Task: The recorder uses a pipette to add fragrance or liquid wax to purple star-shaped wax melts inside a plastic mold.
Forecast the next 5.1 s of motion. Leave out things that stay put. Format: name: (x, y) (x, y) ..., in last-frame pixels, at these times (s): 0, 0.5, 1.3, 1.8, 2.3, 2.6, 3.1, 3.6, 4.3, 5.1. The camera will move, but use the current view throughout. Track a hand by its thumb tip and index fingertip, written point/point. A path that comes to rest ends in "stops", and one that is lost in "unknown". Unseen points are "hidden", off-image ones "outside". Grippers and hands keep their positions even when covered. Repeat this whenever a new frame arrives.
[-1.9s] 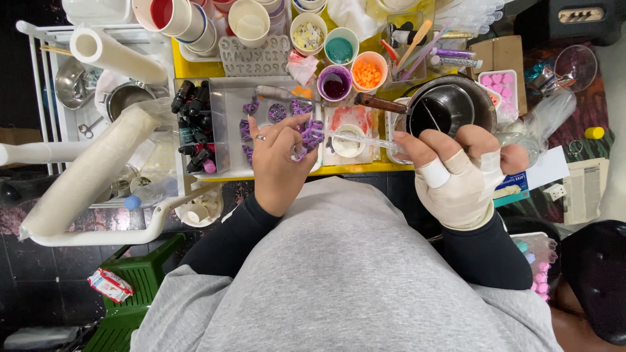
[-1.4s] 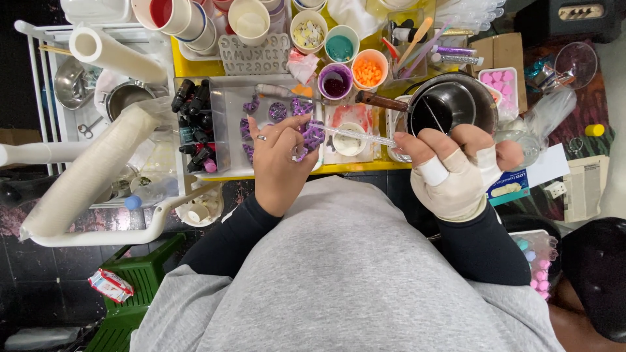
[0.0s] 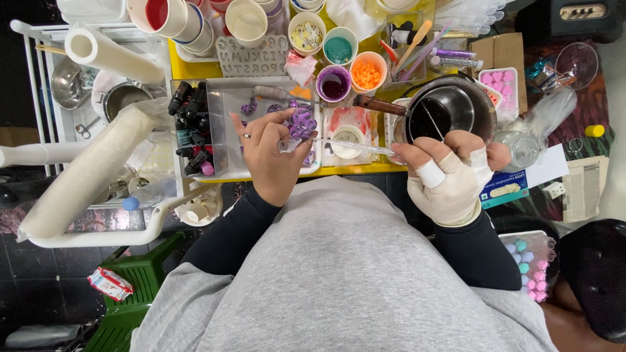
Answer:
clear plastic pipette: (366, 148) (373, 143) (358, 130) (355, 132) (356, 134) (352, 137) (361, 135) (390, 156) (370, 159) (348, 161)
purple glitter wax melt: (302, 124) (302, 127) (275, 160) (277, 152) stops
purple glitter tree-shaped wax melt: (246, 152) (246, 152) (246, 152) (251, 154) (255, 155) (258, 156) (264, 153) (322, 148) (327, 161) (326, 160)
left hand: (310, 136)/(286, 142) (312, 139)/(286, 142) (286, 169)/(273, 155) (290, 163)/(271, 157) (266, 170)/(251, 156) (263, 162)/(250, 150) (274, 162)/(255, 159) (328, 169)/(304, 155) (329, 182)/(310, 170) (332, 180)/(314, 168)
right hand: (411, 155)/(398, 148) (413, 151)/(401, 145) (380, 137)/(384, 130) (379, 142)/(383, 132) (378, 139)/(382, 129) (373, 144)/(378, 133) (382, 141)/(388, 132) (421, 158)/(428, 148) (396, 155)/(394, 149) (375, 157)/(364, 151)

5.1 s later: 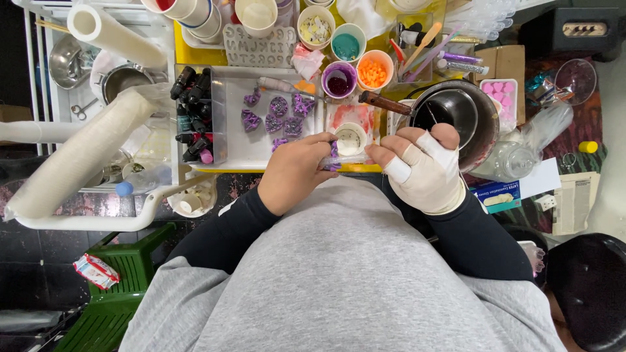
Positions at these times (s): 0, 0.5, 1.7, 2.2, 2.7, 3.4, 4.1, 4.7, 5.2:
clear plastic pipette: (354, 158) (359, 158) (376, 136) (378, 135) (375, 132) (371, 136) (365, 145) (361, 149) (376, 140)
purple glitter tree-shaped wax melt: (332, 156) (331, 156) (316, 138) (317, 139) (316, 139) (307, 132) stops
left hand: (336, 177)/(318, 165) (335, 176)/(318, 162) (327, 151)/(300, 140) (327, 150)/(299, 140) (326, 152)/(300, 139) (316, 144)/(292, 135) stops
right hand: (382, 156)/(372, 149) (397, 154)/(382, 139) (409, 140)/(406, 136) (405, 142)/(407, 133) (410, 139)/(406, 131) (413, 146)/(401, 132) (396, 148)/(394, 145) (393, 154)/(392, 148) (410, 144)/(404, 141)

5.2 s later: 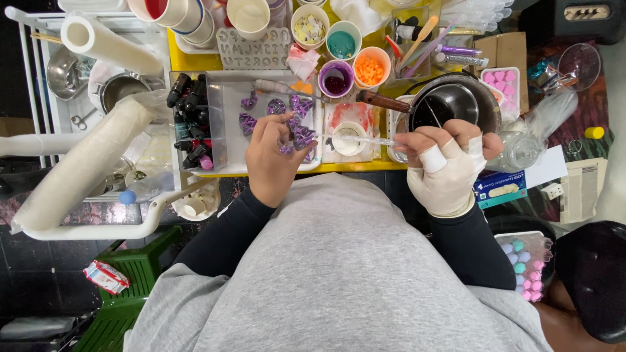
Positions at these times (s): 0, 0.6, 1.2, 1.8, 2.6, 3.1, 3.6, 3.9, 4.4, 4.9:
clear plastic pipette: (372, 140) (365, 136) (368, 143) (368, 143) (394, 135) (382, 143) (374, 151) (354, 152) (338, 156) (344, 153)
purple glitter tree-shaped wax melt: (302, 135) (302, 134) (303, 136) (303, 133) (309, 137) (325, 153) stops
left hand: (313, 144)/(285, 140) (311, 144)/(285, 138) (313, 145)/(288, 141) (312, 144)/(287, 138) (318, 150)/(294, 142) (327, 172)/(307, 160) (327, 176)/(309, 166) (328, 174)/(315, 162) (329, 173)/(319, 158) (326, 172)/(317, 156)
right hand: (407, 143)/(399, 140) (404, 145)/(393, 134) (406, 146)/(397, 141) (405, 145)/(398, 142) (419, 142)/(420, 140) (413, 137)/(413, 132) (409, 146)/(402, 140) (383, 144)/(378, 139) (365, 154)/(356, 142) (375, 155)/(363, 138)

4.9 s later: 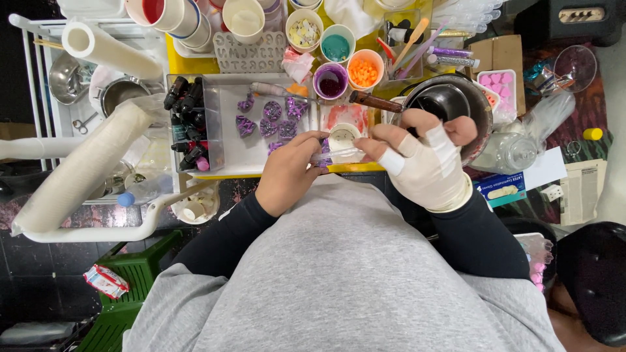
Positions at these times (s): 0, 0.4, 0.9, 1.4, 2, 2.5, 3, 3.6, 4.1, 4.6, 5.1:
clear plastic pipette: (343, 152) (384, 140) (372, 140) (376, 135) (369, 136) (362, 137) (360, 138) (370, 145) stops
purple glitter tree-shaped wax melt: (324, 154) (318, 147) (316, 145) (315, 145) (305, 138) (308, 140) (307, 141) (301, 138) (303, 138) stops
left hand: (325, 171)/(316, 155) (324, 163)/(304, 146) (326, 157)/(300, 142) (327, 157)/(298, 146) (318, 148)/(288, 143) (319, 150)/(289, 144) (318, 151)/(289, 145) (314, 145)/(285, 140) (316, 147)/(284, 142) (314, 153)/(286, 146) (314, 156)/(287, 145)
right hand: (374, 153)/(361, 137) (421, 148)/(417, 133) (395, 138)/(401, 138) (406, 131)/(409, 136) (399, 143)/(397, 137) (394, 141)/(391, 136) (392, 143)/(390, 138) (395, 148)/(400, 142) (394, 150)/(399, 148) (405, 145)/(400, 146) (408, 148)/(399, 146)

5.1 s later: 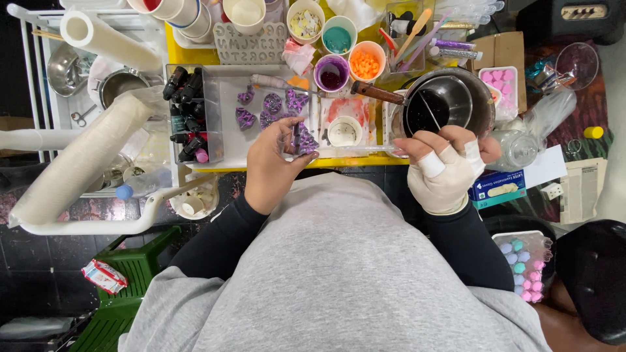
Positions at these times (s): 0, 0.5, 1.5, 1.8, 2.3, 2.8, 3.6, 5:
clear plastic pipette: (372, 148) (381, 132) (370, 133) (370, 133) (378, 137) (375, 137) (379, 132) (420, 134)
purple glitter tree-shaped wax melt: (305, 141) (291, 145) (256, 148) (261, 152) stops
purple glitter triangular wax melt: (245, 118) (245, 118) (245, 118) (245, 119) (252, 115) (253, 116) (269, 126) (368, 130)
small white paper cup: (344, 132) (344, 132) (344, 132) (344, 132) (344, 132) (344, 132) (372, 153) (337, 129)
left hand: (315, 155)/(288, 143) (306, 156)/(278, 149) (265, 158)/(250, 144) (257, 135)/(242, 124) (257, 127)/(246, 116) (263, 128)/(247, 117) (279, 125)/(265, 131) (333, 157)/(332, 147)
right hand: (409, 146)/(401, 145) (400, 139)/(409, 131) (388, 144)/(400, 133) (389, 144)/(400, 135) (392, 149)/(402, 140) (390, 148)/(400, 137) (395, 143)/(403, 135) (441, 151)/(454, 143)

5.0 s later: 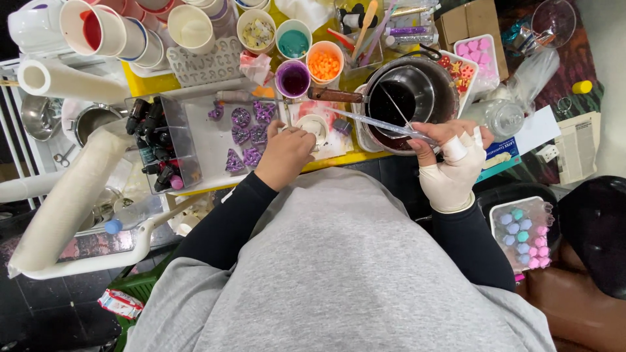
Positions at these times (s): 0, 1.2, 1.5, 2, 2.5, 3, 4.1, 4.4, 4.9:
clear plastic pipette: (383, 125) (405, 126) (389, 119) (356, 127) (378, 121) (369, 122) (355, 134) (370, 140) (351, 144)
purple glitter triangular wax melt: (341, 126) (335, 128) (317, 145) (313, 164) (322, 144) (318, 149) (313, 147) (306, 152) (305, 160)
left hand: (312, 157)/(308, 148) (335, 136)/(323, 128) (306, 139)/(292, 145) (306, 155)/(281, 162) (303, 151)/(280, 154) (326, 189)/(291, 161) (309, 163)/(288, 152) (300, 171)/(303, 143) (298, 176)/(298, 153)
right hand: (406, 139)/(417, 129) (423, 139)/(436, 129) (409, 135)/(409, 138) (319, 178)/(340, 155) (319, 167)/(346, 137) (318, 174)/(346, 141) (381, 144)/(386, 140) (406, 136)/(398, 126) (388, 140)/(377, 128)

